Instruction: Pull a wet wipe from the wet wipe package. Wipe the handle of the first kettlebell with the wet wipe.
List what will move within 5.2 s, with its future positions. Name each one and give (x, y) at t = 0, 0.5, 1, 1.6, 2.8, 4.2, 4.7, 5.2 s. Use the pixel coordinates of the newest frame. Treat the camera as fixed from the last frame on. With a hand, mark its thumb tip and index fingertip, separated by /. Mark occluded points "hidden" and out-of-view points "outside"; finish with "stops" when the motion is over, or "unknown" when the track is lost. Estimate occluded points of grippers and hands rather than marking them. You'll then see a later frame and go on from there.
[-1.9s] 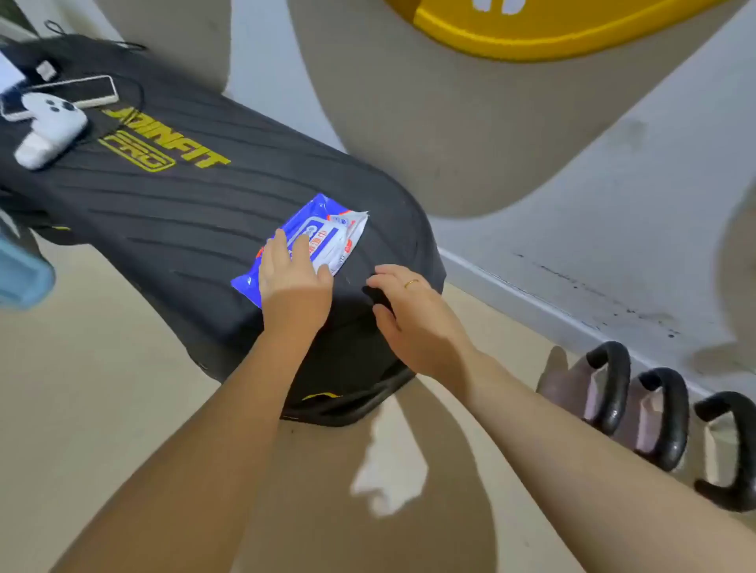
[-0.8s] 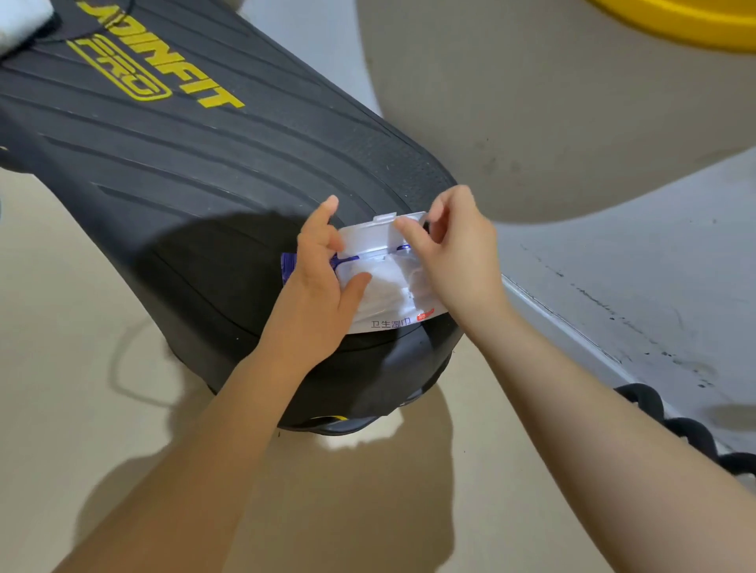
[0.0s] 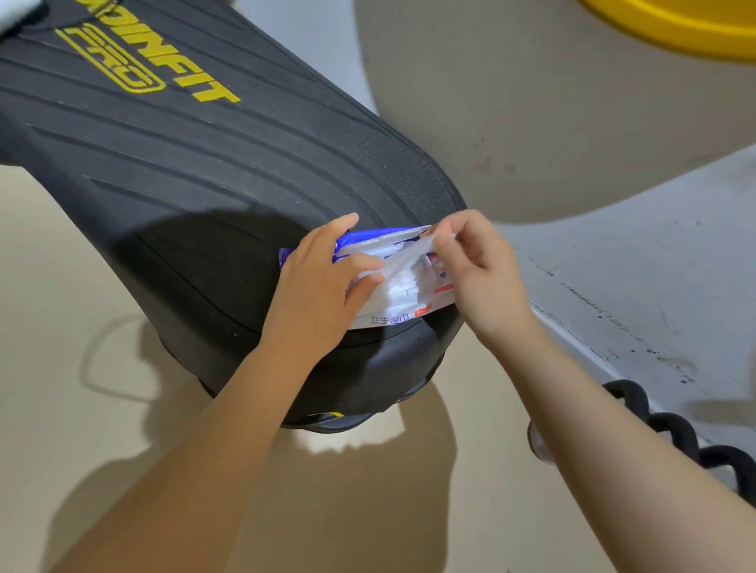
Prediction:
blue and white wet wipe package: (369, 278) (374, 274) (371, 274) (355, 239) stops
white wet wipe: (408, 260) (480, 263) (462, 323) (624, 436) (704, 497) (655, 427) (610, 436) (622, 401)
left hand: (378, 274)/(372, 271) (373, 270)/(362, 249) (380, 292)/(359, 300) (630, 423)/(611, 427) (705, 499)/(683, 472) (644, 472)/(637, 462) (639, 473)/(624, 460) (641, 473)/(615, 455)
right hand: (440, 232)/(438, 243) (489, 221)/(486, 220) (442, 279)/(414, 270) (626, 392)/(622, 366) (710, 468)/(716, 490) (676, 411)/(662, 424) (628, 440)/(615, 439) (634, 403)/(618, 402)

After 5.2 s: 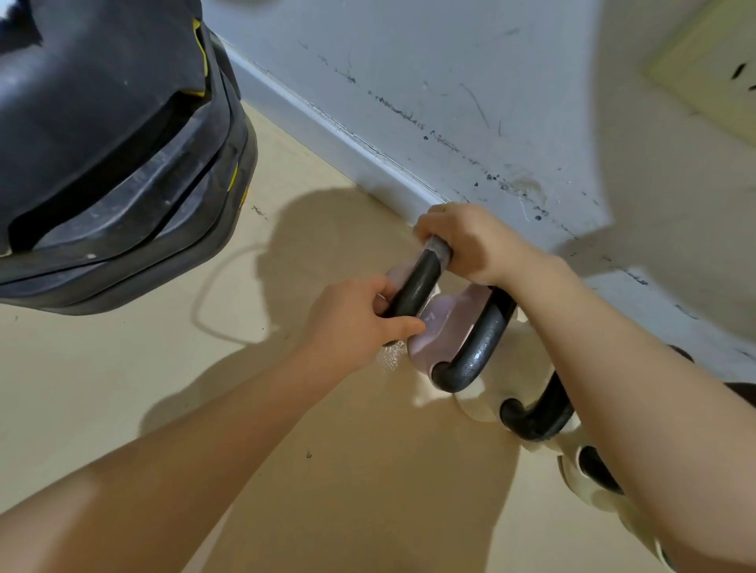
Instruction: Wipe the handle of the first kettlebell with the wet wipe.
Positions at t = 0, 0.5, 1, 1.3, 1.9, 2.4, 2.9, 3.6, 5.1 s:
white wet wipe: (436, 247) (422, 283) (402, 280) (407, 286) (397, 306) (419, 307) (378, 303) (383, 292) (442, 242)
left hand: (426, 329)/(405, 311) (427, 330)/(411, 310) (417, 324)/(400, 333) (392, 343)/(415, 315) (387, 329)/(372, 275) (353, 333)/(387, 316) (364, 347)/(382, 329) (325, 327)/(345, 305) (412, 323)/(388, 285)
right hand: (447, 245)/(437, 250) (429, 273)/(414, 263) (418, 240)/(458, 200) (420, 254)/(401, 270) (415, 291)/(398, 309) (368, 324)/(427, 288) (391, 305)/(404, 304) (392, 353)/(392, 337) (448, 242)/(433, 245)

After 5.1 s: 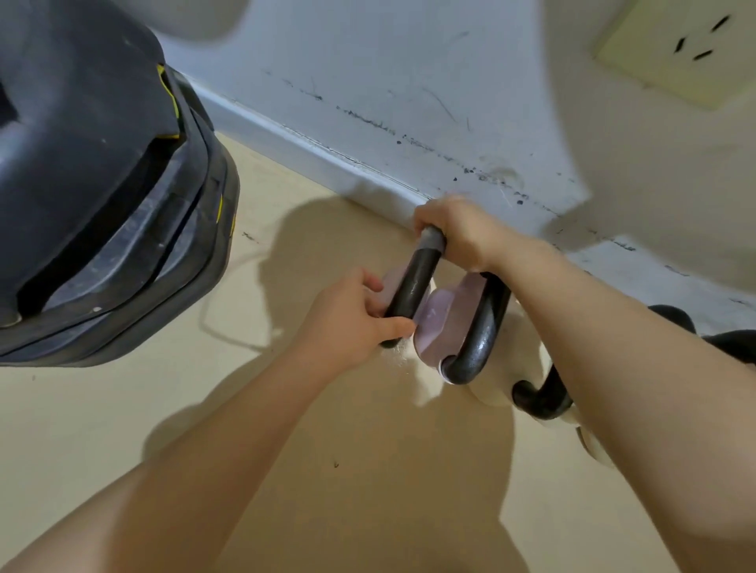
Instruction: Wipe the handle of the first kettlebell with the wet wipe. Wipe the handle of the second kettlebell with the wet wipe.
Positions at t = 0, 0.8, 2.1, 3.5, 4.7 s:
white wet wipe: (431, 240) (415, 294) (496, 272) (481, 263) (469, 264)
left hand: (413, 324)/(386, 291) (355, 327)/(348, 279) (486, 358)/(482, 343) (486, 362)/(466, 357) (487, 364)/(464, 350)
right hand: (437, 239)/(423, 244) (386, 369)/(386, 359) (486, 273)/(489, 293) (484, 254)/(479, 267) (470, 275)/(496, 289)

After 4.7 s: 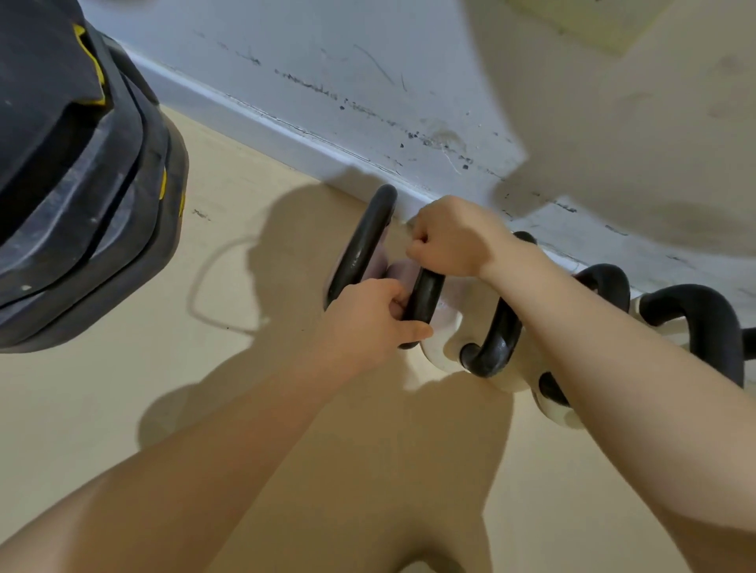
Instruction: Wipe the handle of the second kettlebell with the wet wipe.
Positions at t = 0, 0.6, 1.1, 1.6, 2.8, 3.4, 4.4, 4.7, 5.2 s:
white wet wipe: (412, 229) (424, 230) (434, 231) (445, 215) (448, 221) (437, 223) (411, 312) (406, 326) (401, 309)
left hand: (431, 327)/(410, 316) (429, 323)/(410, 322) (426, 325)/(408, 325) (426, 325)/(408, 322) (427, 327)/(412, 317) (426, 325)/(414, 320) (352, 309)/(373, 289) (336, 334)/(359, 313) (352, 331)/(367, 308)
right hand: (413, 240)/(439, 254) (423, 235)/(427, 246) (446, 203)/(455, 246) (443, 212)/(457, 231) (436, 219)/(468, 220) (469, 182)/(419, 231) (389, 313)/(397, 311) (388, 310)/(413, 303) (398, 287)/(406, 308)

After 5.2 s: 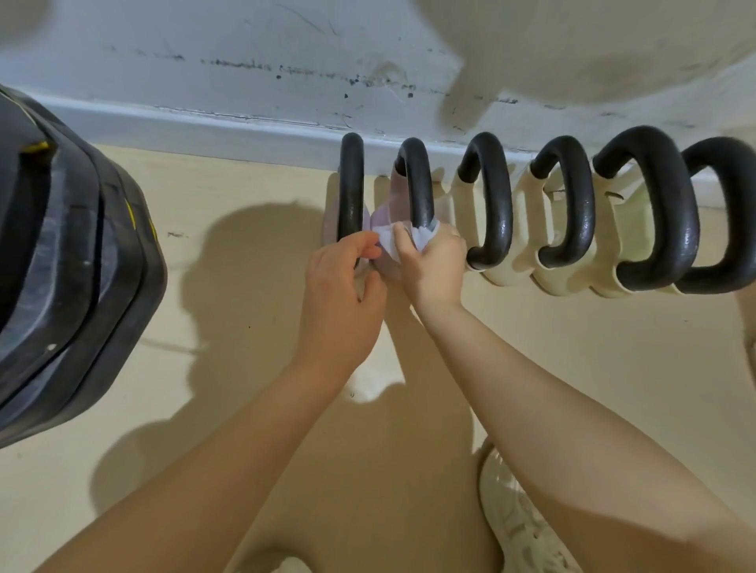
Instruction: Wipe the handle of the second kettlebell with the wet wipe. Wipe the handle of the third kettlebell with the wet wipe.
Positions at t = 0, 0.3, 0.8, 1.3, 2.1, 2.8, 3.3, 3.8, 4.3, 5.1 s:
white wet wipe: (404, 239) (402, 192) (415, 203) (413, 259) (539, 202) (498, 151) (492, 160) (477, 157) (464, 155) (468, 166)
left hand: (376, 263)/(381, 239) (393, 261)/(403, 237) (429, 261)/(420, 266) (379, 262)/(382, 239) (521, 190)/(538, 207) (512, 186)/(486, 179) (507, 189)/(493, 195) (501, 189)/(494, 196) (508, 186)/(505, 214) (508, 185)/(504, 216)
right hand: (396, 216)/(407, 239) (398, 185)/(406, 192) (394, 206)/(396, 222) (402, 266)/(426, 229) (542, 203)/(530, 202) (500, 133)/(505, 154) (486, 138)/(488, 170) (489, 132)/(471, 149) (463, 127)/(468, 165) (464, 158)/(492, 183)

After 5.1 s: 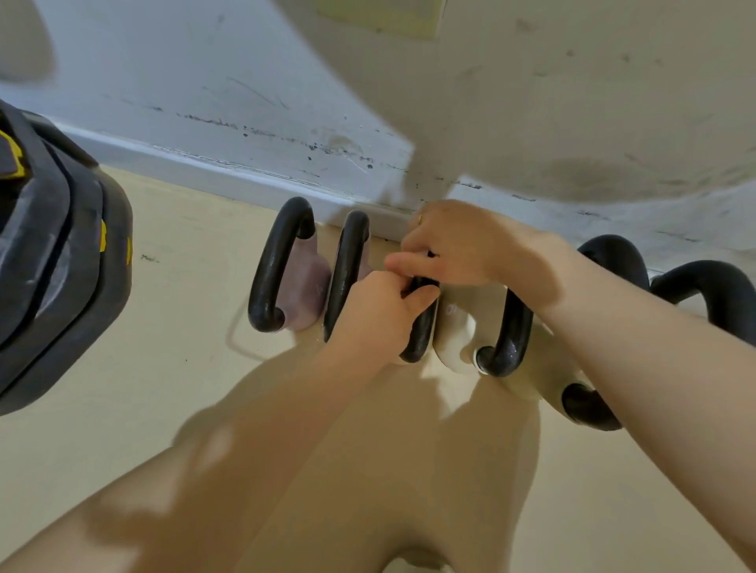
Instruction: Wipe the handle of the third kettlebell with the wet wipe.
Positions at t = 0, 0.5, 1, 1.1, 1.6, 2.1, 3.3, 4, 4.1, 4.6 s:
white wet wipe: (411, 247) (415, 253) (446, 250) (452, 250) (436, 201) (400, 251) (439, 217) (426, 333) (424, 342) (403, 291)
left hand: (434, 280)/(422, 312) (432, 278)/(419, 309) (429, 275)/(416, 304) (430, 276)/(418, 302) (430, 278)/(416, 310) (431, 281)/(410, 312) (428, 284)/(416, 287) (406, 336)/(417, 309) (406, 335)/(417, 310) (408, 333)/(417, 316)
right hand: (385, 245)/(426, 272) (402, 217)/(408, 241) (455, 211)/(448, 230) (458, 207)/(451, 236) (461, 183)/(420, 215) (448, 223)/(411, 238) (424, 219)/(405, 239) (393, 350)/(428, 305) (387, 357)/(420, 310) (388, 329)/(407, 279)

